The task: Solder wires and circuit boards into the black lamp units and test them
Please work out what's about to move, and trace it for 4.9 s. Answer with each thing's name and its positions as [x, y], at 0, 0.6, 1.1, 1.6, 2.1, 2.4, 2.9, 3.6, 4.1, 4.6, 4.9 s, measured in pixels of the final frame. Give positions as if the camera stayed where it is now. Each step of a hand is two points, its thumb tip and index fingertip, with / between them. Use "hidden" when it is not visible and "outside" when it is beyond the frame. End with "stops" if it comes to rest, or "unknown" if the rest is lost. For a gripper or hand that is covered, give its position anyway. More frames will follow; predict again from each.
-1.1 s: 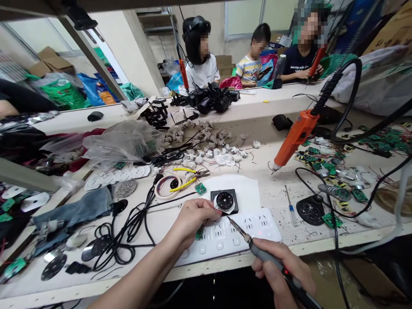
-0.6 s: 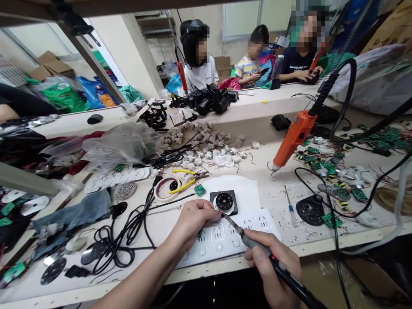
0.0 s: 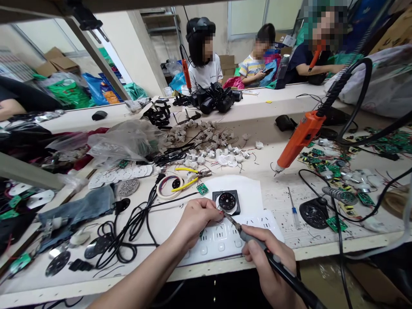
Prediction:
grey and black soldering iron: [261, 249] [260, 244] [260, 244] [260, 244] [259, 243] [259, 243] [263, 240] [266, 240] [266, 242] [272, 248] [283, 250]
right hand: [251, 242]/[243, 231] [251, 236]/[243, 228] [252, 236]/[244, 227] [253, 236]/[245, 228] [251, 235]/[243, 227] [252, 234]/[243, 227] [255, 228]/[245, 225] [259, 226]/[248, 225] [260, 228]/[248, 227] [268, 237]/[256, 233] [280, 240]/[265, 235]

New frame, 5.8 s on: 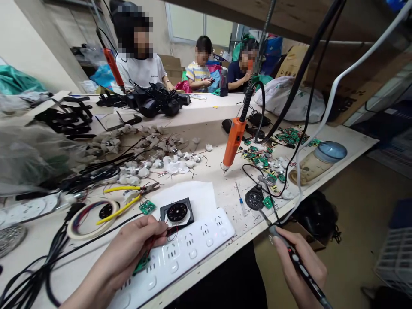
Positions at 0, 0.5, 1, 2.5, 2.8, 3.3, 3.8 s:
grey and black soldering iron: [288, 246] [288, 236] [219, 249] [210, 257] [215, 255] [222, 256] [215, 250]
right hand: [276, 239]/[275, 232] [272, 236]/[275, 227] [204, 246]/[210, 247] [197, 255]/[201, 255] [202, 252]/[207, 256] [210, 252]/[216, 254] [203, 246]/[208, 251]

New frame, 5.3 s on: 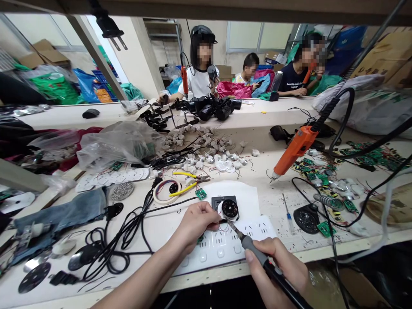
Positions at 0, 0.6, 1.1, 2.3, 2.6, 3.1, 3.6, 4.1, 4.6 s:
grey and black soldering iron: [262, 258] [260, 258] [257, 258] [266, 249] [263, 246] [261, 248] [261, 249] [272, 248] [315, 261]
right hand: [250, 250]/[254, 252] [248, 252]/[252, 254] [247, 252]/[251, 254] [254, 241]/[258, 250] [249, 238]/[254, 248] [248, 240]/[253, 248] [248, 241]/[252, 249] [258, 238]/[262, 246] [298, 251]/[302, 252]

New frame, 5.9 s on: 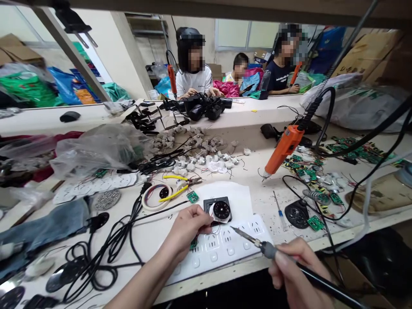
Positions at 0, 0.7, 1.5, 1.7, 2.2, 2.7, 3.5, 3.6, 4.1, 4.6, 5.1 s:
grey and black soldering iron: [286, 261] [257, 253] [261, 254] [260, 255] [266, 238] [249, 236] [251, 248] [251, 249] [253, 256] [288, 263] [349, 254]
right hand: [274, 245]/[272, 254] [244, 243]/[247, 249] [249, 244]/[252, 252] [246, 246]/[250, 256] [256, 233]/[254, 223] [239, 228]/[233, 217] unknown

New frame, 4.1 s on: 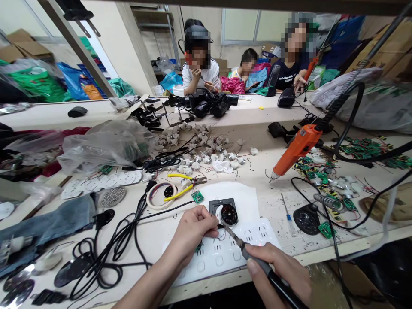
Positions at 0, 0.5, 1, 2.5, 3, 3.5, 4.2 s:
grey and black soldering iron: [263, 266] [301, 275] [366, 266] [279, 273] [266, 261] [260, 268] [267, 272]
right hand: [253, 260]/[248, 251] [290, 264]/[284, 256] [343, 244]/[341, 242] [262, 261]/[257, 261] [254, 251]/[250, 252] [251, 262]/[247, 257] [255, 265]/[252, 258]

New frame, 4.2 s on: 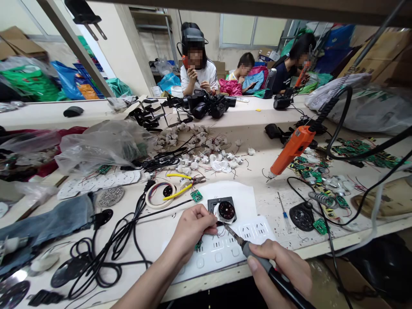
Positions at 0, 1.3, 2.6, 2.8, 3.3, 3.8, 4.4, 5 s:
grey and black soldering iron: [264, 264] [269, 272] [264, 265] [264, 265] [263, 265] [260, 270] stops
left hand: [219, 217]/[209, 222] [223, 228]/[211, 232] stops
right hand: [253, 258]/[251, 252] [258, 266]/[256, 264] [253, 258]/[253, 255] [252, 258]/[251, 253] [252, 259]/[250, 254] [249, 266]/[245, 258] stops

